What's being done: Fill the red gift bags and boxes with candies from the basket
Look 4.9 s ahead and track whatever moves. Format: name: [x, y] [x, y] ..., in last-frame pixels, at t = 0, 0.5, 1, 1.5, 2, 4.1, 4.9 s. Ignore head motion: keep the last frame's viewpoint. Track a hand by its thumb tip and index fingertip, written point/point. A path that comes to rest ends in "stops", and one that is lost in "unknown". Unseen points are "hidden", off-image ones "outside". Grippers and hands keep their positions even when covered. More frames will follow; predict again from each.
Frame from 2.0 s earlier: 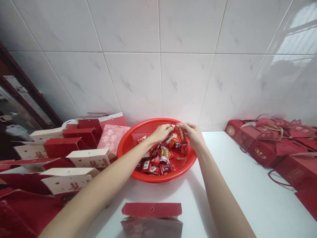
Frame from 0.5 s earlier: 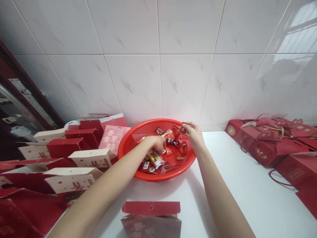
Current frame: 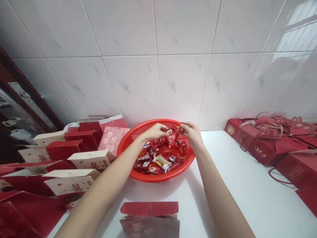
handful of red wrapped candies: [179, 132] [174, 133] [179, 132] [178, 132] [174, 134] [170, 134] [149, 166]
left hand: [170, 135]/[169, 136] [172, 127]/[168, 132] [173, 149]/[168, 147] [169, 147]/[171, 139] [174, 131]/[176, 128] [159, 133]/[160, 122] [139, 156]/[148, 139]
right hand: [180, 124]/[181, 125] [175, 127]/[177, 127] [178, 124]/[180, 126] [179, 123]/[180, 125] [175, 125]/[174, 127] [174, 120]/[178, 128] [149, 157]/[149, 148]

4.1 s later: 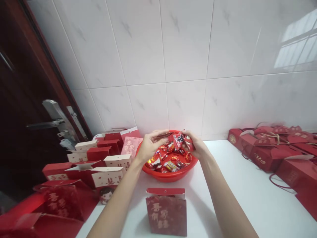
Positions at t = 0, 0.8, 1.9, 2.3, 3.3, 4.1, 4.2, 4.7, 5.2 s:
red floral gift box with gold characters: [167, 213] [167, 213] [172, 211] [180, 217] [177, 223] [176, 229] stops
handful of red wrapped candies: [177, 141] [165, 159] [184, 168] [176, 174] [183, 186] [168, 200] [168, 202] hidden hidden
left hand: [169, 139]/[170, 132] [158, 154]/[163, 143] [164, 189]/[172, 190] [173, 211]/[184, 174] [165, 226]/[178, 187] [164, 233]/[176, 196] [164, 232]/[176, 195] [166, 228]/[182, 188] [172, 225]/[184, 180]
right hand: [180, 130]/[183, 136] [166, 152]/[164, 149] [183, 160]/[191, 166] [174, 170]/[182, 175] [179, 200]/[171, 192] [159, 201]/[166, 197] [161, 198]/[169, 198] [170, 193]/[175, 190] [185, 209]/[182, 185]

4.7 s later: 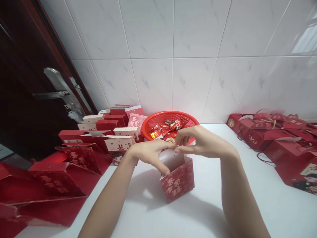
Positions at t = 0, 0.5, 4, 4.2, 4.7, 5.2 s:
red floral gift box with gold characters: [177, 178] [177, 178] hidden [300, 183] stops
red floral gift box with gold characters: hidden hidden outside [172, 230] [181, 173] [176, 176]
left hand: [170, 176]/[183, 153] [175, 173]/[185, 147] outside [152, 202]/[153, 211] [179, 157]/[180, 161] [170, 141]/[174, 140]
right hand: [175, 152]/[179, 151] [185, 165]/[183, 150] [185, 180]/[181, 168] [183, 195]/[174, 171] [191, 169]/[186, 162] [184, 178]/[185, 171]

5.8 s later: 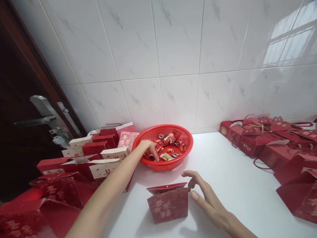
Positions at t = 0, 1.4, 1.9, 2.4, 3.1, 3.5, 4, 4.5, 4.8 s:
handful of red and gold wrapped candies: hidden [170, 127] [179, 128] [181, 129] [175, 133] [172, 136] stops
left hand: [156, 157]/[157, 149] [167, 126]/[168, 124] [169, 164]/[173, 156] [167, 140]/[170, 137] [166, 132]/[166, 128] [168, 130]/[167, 131] [170, 130]/[169, 130] [168, 131]/[165, 130] [172, 129]/[168, 131]
right hand: [192, 191]/[183, 176] [172, 130]/[173, 129] [176, 131]/[180, 129] [179, 129]/[181, 129] [174, 133]/[177, 130] [167, 141]/[172, 133] [170, 137]/[173, 130] [173, 136]/[175, 130] [166, 141]/[170, 134]

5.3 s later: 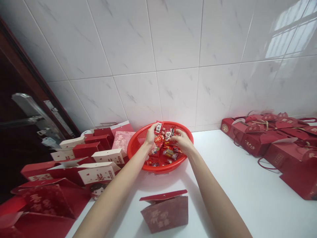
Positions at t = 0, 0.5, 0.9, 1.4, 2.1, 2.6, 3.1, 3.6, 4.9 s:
handful of red and gold wrapped candies: [165, 136] [165, 136] [166, 135] [169, 136] [171, 134] [173, 133] stops
left hand: [160, 123]/[163, 127] [160, 133]/[161, 126] [165, 135]/[165, 123] [169, 129]/[169, 122] [159, 123]/[157, 122] [152, 150]/[150, 147] [157, 146]/[161, 141] [156, 141]/[160, 133] [150, 152]/[152, 148]
right hand: [169, 139]/[171, 132] [168, 142]/[169, 134] [165, 143]/[166, 136] [165, 144]/[166, 135] [171, 138]/[172, 131] [174, 135]/[175, 130] [174, 135]/[175, 129] [172, 136]/[173, 128] [172, 135]/[175, 128]

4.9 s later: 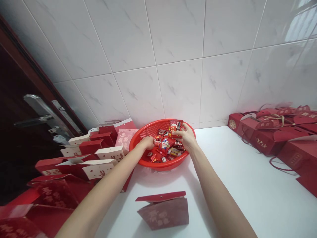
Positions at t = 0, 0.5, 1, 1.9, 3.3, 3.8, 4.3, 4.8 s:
handful of red and gold wrapped candies: [175, 128] [174, 128] [174, 128] [174, 129] [171, 129] [164, 135] [152, 161] [156, 153]
left hand: [153, 149]/[154, 145] [155, 150]/[154, 149] [172, 162]/[177, 151] [165, 156]/[169, 152] [164, 133]/[165, 126] [153, 140]/[155, 128] [142, 169]/[135, 156] [145, 172]/[144, 173]
right hand: [173, 133]/[176, 125] [171, 133]/[176, 125] [173, 134]/[175, 125] [172, 133]/[175, 125] [170, 133]/[171, 125] [164, 145]/[162, 128] [152, 186]/[147, 148] [158, 171]/[157, 140]

